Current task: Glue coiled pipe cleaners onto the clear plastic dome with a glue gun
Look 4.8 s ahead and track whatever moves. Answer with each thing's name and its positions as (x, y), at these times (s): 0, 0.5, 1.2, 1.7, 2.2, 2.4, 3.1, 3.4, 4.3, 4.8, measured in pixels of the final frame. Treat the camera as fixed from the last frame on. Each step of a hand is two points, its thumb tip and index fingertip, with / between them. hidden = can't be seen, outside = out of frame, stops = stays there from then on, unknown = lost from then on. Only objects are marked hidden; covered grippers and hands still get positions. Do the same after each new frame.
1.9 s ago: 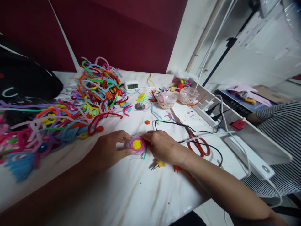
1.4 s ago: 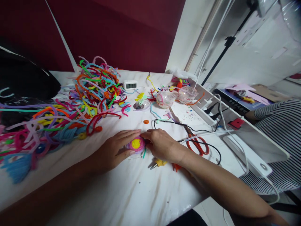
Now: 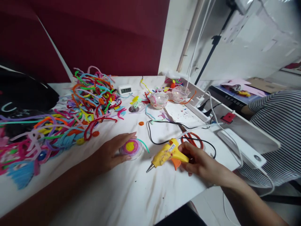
yellow hot glue gun: (169, 154) (176, 132) (162, 138) (160, 137) (160, 138) (160, 139) (161, 141) (161, 142) (160, 138) (160, 138)
left hand: (130, 155)/(135, 135) (128, 154)/(132, 135) (129, 153)/(131, 133) (128, 152)/(131, 136) (128, 153)/(131, 134) (129, 153)/(131, 134) (128, 151)/(130, 132) (128, 150)/(130, 134) (129, 153)/(130, 132) (129, 153)/(129, 130)
right hand: (179, 164)/(178, 157) (170, 145)/(173, 142) (160, 146)/(162, 142) (158, 146)/(162, 142) (158, 146)/(162, 143) (159, 147)/(163, 143) (161, 150)/(162, 146) (161, 151)/(163, 145) (159, 147)/(161, 143) (160, 147)/(162, 144)

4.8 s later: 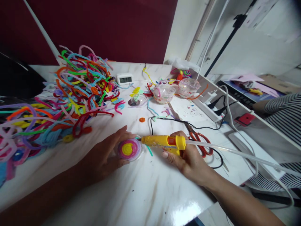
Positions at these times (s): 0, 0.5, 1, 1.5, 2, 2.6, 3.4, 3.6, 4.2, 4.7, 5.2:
clear plastic dome with coiled pipe cleaners: (128, 149) (128, 149) (126, 145) stops
yellow hot glue gun: (166, 142) (168, 143) (169, 151) (166, 153) (152, 165) stops
left hand: (126, 156)/(127, 128) (126, 156)/(126, 127) (125, 152)/(123, 124) (123, 151)/(123, 124) (124, 153)/(123, 125) (125, 151)/(123, 124) (126, 151)/(123, 123) (127, 151)/(123, 123) (127, 150)/(127, 132) (123, 153)/(130, 136) (125, 151)/(128, 134)
right hand: (165, 152)/(167, 148) (166, 153)/(169, 149) (170, 167)/(171, 158) (173, 151)/(174, 146) (145, 146)/(139, 134) (145, 144)/(139, 139) (145, 145)/(145, 149) (144, 146)/(144, 150) (139, 147)/(140, 148) (139, 148)/(138, 147) (145, 150)/(137, 149)

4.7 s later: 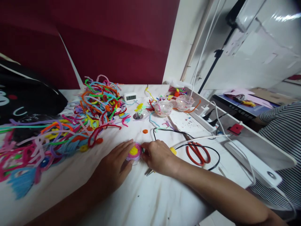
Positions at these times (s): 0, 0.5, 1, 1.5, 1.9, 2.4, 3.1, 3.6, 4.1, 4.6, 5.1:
yellow hot glue gun: (172, 152) (172, 152) (172, 152) (172, 152) (172, 152) (172, 152) (172, 152) (172, 152) (172, 152) (168, 160) (170, 159)
left hand: (131, 159)/(137, 145) (133, 158)/(135, 143) (134, 158)/(135, 143) (134, 157)/(135, 142) (133, 157)/(134, 142) (132, 157)/(135, 143) (123, 156)/(135, 143) (127, 153)/(133, 147) (128, 153)/(132, 147) (129, 156)/(131, 142) (136, 161)/(134, 138)
right hand: (144, 155)/(143, 155) (149, 157)/(142, 156) (146, 155)/(143, 154) (145, 154)/(143, 154) (144, 152)/(145, 152) (144, 151)/(144, 152) (146, 152)/(147, 154) (148, 150)/(144, 152) (149, 149)/(141, 141) (178, 166)/(178, 164) (183, 171)/(182, 167)

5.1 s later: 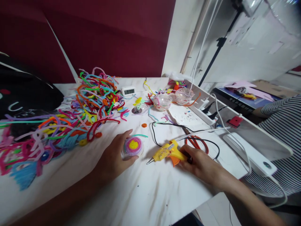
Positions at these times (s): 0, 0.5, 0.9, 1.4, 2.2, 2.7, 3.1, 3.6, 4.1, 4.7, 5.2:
clear plastic dome with coiled pipe cleaners: (133, 147) (135, 150) (136, 153) stops
yellow hot glue gun: (169, 151) (180, 135) (175, 144) (170, 145) (167, 144) (167, 145) (169, 145) (170, 145) (167, 144) (170, 144) (173, 146)
left hand: (135, 154)/(132, 131) (134, 156)/(133, 136) (135, 157)/(134, 139) (135, 157)/(129, 139) (135, 158)/(127, 139) (135, 157)/(128, 139) (135, 157)/(125, 139) stops
right hand: (181, 162)/(180, 159) (181, 148)/(184, 144) (173, 156)/(174, 149) (169, 155)/(169, 148) (167, 155)/(169, 146) (167, 155)/(167, 146) (169, 155)/(170, 146) (169, 154)/(170, 147) (167, 155)/(167, 147) (169, 155)/(170, 147) (172, 156)/(172, 150)

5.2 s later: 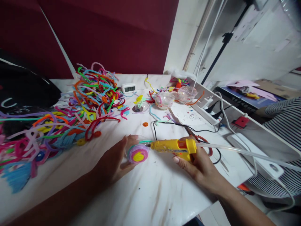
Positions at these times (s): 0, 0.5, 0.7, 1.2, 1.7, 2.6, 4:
clear plastic dome with coiled pipe cleaners: (138, 154) (138, 153) (138, 152) (136, 150) (136, 151) (134, 147) (132, 146)
yellow hot glue gun: (176, 147) (177, 149) (178, 149) (177, 154) (178, 149) stops
left hand: (137, 159)/(125, 139) (137, 158)/(124, 135) (136, 158)/(124, 133) (137, 158)/(122, 125) (136, 159)/(124, 126) (136, 156)/(122, 124) (134, 153)/(123, 123)
right hand: (176, 158)/(176, 151) (177, 160)/(178, 155) (178, 161)/(178, 154) (178, 165)/(181, 160) (157, 146)/(153, 141) (149, 151)/(146, 151) (146, 150)/(139, 150)

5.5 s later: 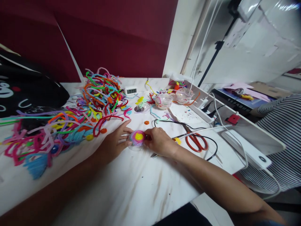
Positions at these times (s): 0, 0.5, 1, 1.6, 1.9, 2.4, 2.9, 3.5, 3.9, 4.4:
clear plastic dome with coiled pipe cleaners: (137, 139) (137, 139) (138, 139) (137, 139) (137, 139) (137, 138) (138, 139) (137, 137) (135, 132) (136, 132)
yellow hot glue gun: (176, 141) (176, 141) (176, 141) (176, 141) (176, 141) (176, 141) (172, 147) (175, 135) (177, 122) (172, 130)
left hand: (133, 140)/(131, 122) (135, 141)/(140, 128) (135, 146)/(143, 129) (136, 147)/(144, 128) (135, 147)/(143, 126) (136, 147)/(144, 127) (137, 147)/(144, 127) (136, 146)/(141, 121) (132, 139)/(135, 115) (132, 139)/(136, 115)
right hand: (146, 142)/(144, 142) (147, 142)/(146, 142) (147, 141)/(146, 142) (148, 142)/(144, 142) (148, 142)/(144, 143) (148, 142)/(145, 143) (180, 153)/(182, 151) (184, 146)/(181, 141) (173, 133)/(177, 131) (168, 139)/(167, 136)

